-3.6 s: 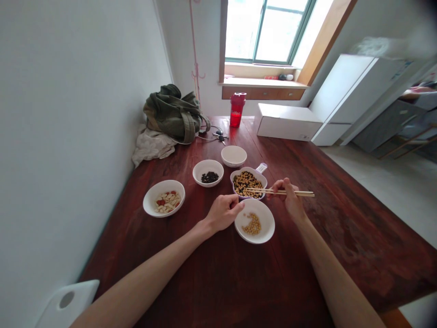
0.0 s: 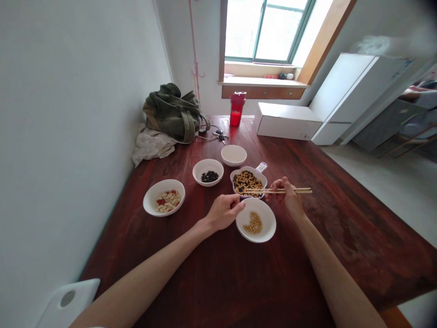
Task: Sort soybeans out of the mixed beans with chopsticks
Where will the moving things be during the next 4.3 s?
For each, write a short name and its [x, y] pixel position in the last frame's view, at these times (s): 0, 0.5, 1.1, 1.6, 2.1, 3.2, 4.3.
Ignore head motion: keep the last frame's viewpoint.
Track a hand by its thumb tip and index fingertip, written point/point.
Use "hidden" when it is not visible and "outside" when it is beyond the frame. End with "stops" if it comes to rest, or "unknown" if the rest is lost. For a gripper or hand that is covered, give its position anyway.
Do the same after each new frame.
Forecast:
pair of wooden chopsticks: [278, 191] [277, 191] [280, 191] [279, 191] [285, 197] [280, 191] [279, 191]
right hand: [285, 177]/[276, 191] [284, 178]/[275, 191] [288, 177]/[279, 190] [286, 177]/[277, 192] [296, 178]/[290, 197] [285, 178]/[276, 190] [287, 179]/[275, 192]

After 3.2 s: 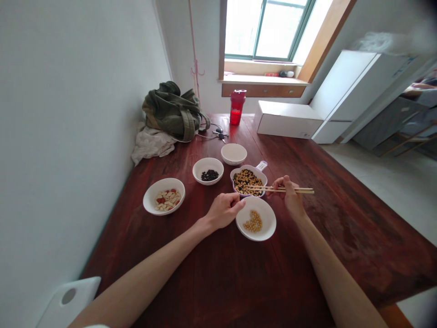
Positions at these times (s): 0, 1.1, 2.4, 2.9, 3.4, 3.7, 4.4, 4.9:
right hand: [285, 176]/[276, 189] [286, 178]/[275, 191] [284, 178]/[275, 190] [286, 177]/[275, 190] [284, 177]/[274, 189] [283, 177]/[273, 190] [272, 182]/[268, 188] [291, 178]/[281, 186]

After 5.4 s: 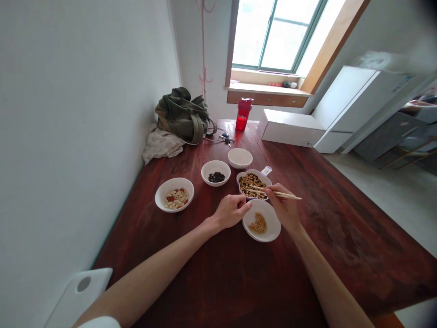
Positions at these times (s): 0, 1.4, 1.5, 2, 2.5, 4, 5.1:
pair of wooden chopsticks: [274, 192] [279, 190] [280, 189] stops
right hand: [268, 191]/[265, 193] [278, 186]/[271, 190] [280, 185]/[273, 188] [279, 184]/[274, 188] [283, 183]/[276, 186] stops

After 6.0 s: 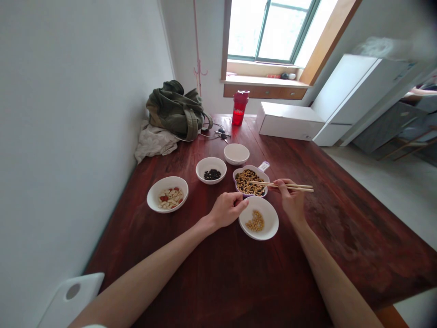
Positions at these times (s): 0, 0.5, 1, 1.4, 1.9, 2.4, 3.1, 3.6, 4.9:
right hand: [279, 180]/[275, 183] [282, 179]/[279, 182] [281, 180]/[278, 183] [281, 180]/[279, 182] [281, 180]/[279, 183] [280, 180]/[278, 182] [289, 178]/[286, 181] [288, 180]/[286, 183] [282, 181]/[280, 184]

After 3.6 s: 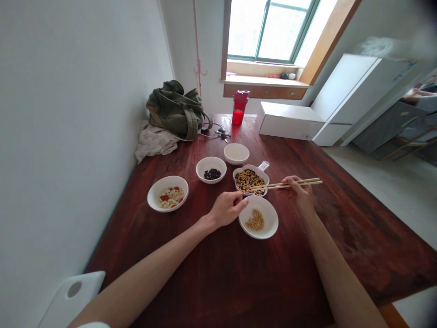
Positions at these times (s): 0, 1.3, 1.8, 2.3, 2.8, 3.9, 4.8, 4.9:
right hand: [288, 179]/[285, 182] [281, 180]/[279, 183] [288, 180]/[286, 184] [279, 181]/[276, 182] stops

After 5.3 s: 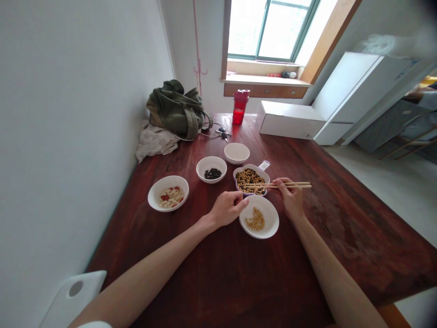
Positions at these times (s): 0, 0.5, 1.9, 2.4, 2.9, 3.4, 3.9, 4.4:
pair of wooden chopsticks: [277, 185] [277, 185] [278, 187] [279, 189] [282, 188] [286, 192] [281, 187] [286, 188]
right hand: [276, 181]/[274, 182] [277, 180]/[274, 182] [283, 178]/[275, 186] [283, 179]/[276, 191] [290, 176]/[282, 187] [301, 176]/[290, 192] [292, 176]/[279, 187] [299, 177]/[281, 190]

